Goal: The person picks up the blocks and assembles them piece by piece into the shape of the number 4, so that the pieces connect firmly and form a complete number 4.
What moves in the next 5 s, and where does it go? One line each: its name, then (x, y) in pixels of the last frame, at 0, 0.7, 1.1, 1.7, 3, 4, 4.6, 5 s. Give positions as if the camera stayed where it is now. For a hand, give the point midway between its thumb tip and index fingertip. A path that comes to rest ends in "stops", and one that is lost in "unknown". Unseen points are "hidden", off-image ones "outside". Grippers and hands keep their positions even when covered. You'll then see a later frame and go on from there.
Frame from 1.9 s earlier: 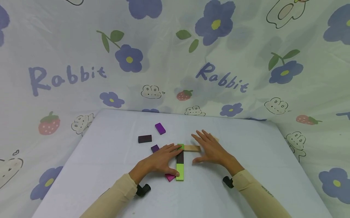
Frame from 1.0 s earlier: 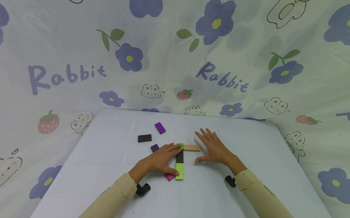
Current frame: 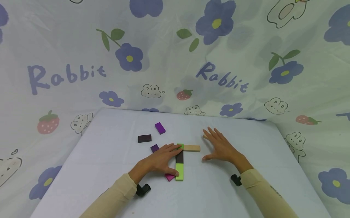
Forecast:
right hand: (197, 146) (201, 141) (203, 137) (203, 137) (205, 139) (205, 139) stops

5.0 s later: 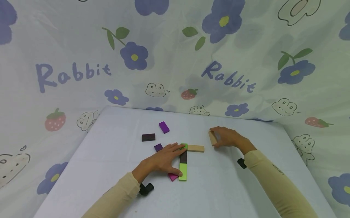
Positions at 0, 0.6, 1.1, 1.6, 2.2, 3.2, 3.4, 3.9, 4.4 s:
long tan wooden block: (213, 138) (213, 138) (212, 136) (211, 133) (207, 132) (198, 131) (197, 131) (194, 132) (191, 133)
right hand: (207, 139) (208, 139) (207, 137) (206, 133) (202, 132) (193, 132) (191, 132) (188, 132) (185, 133)

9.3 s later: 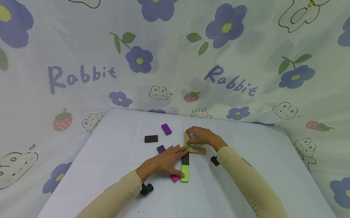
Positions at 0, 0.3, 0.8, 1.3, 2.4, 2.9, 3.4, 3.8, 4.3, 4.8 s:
right hand: (181, 138) (181, 136) (182, 136) (183, 138) (184, 149) unknown

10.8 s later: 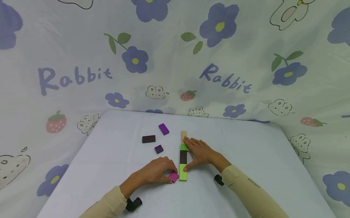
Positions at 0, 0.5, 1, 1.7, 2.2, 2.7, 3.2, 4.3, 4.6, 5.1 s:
small magenta block: (173, 177) (173, 176) (174, 175) (174, 172) (174, 167) (176, 161) (179, 155) (177, 146) stops
left hand: (169, 180) (169, 180) (169, 179) (170, 175) (170, 170) (171, 162) (174, 157) (172, 147) stops

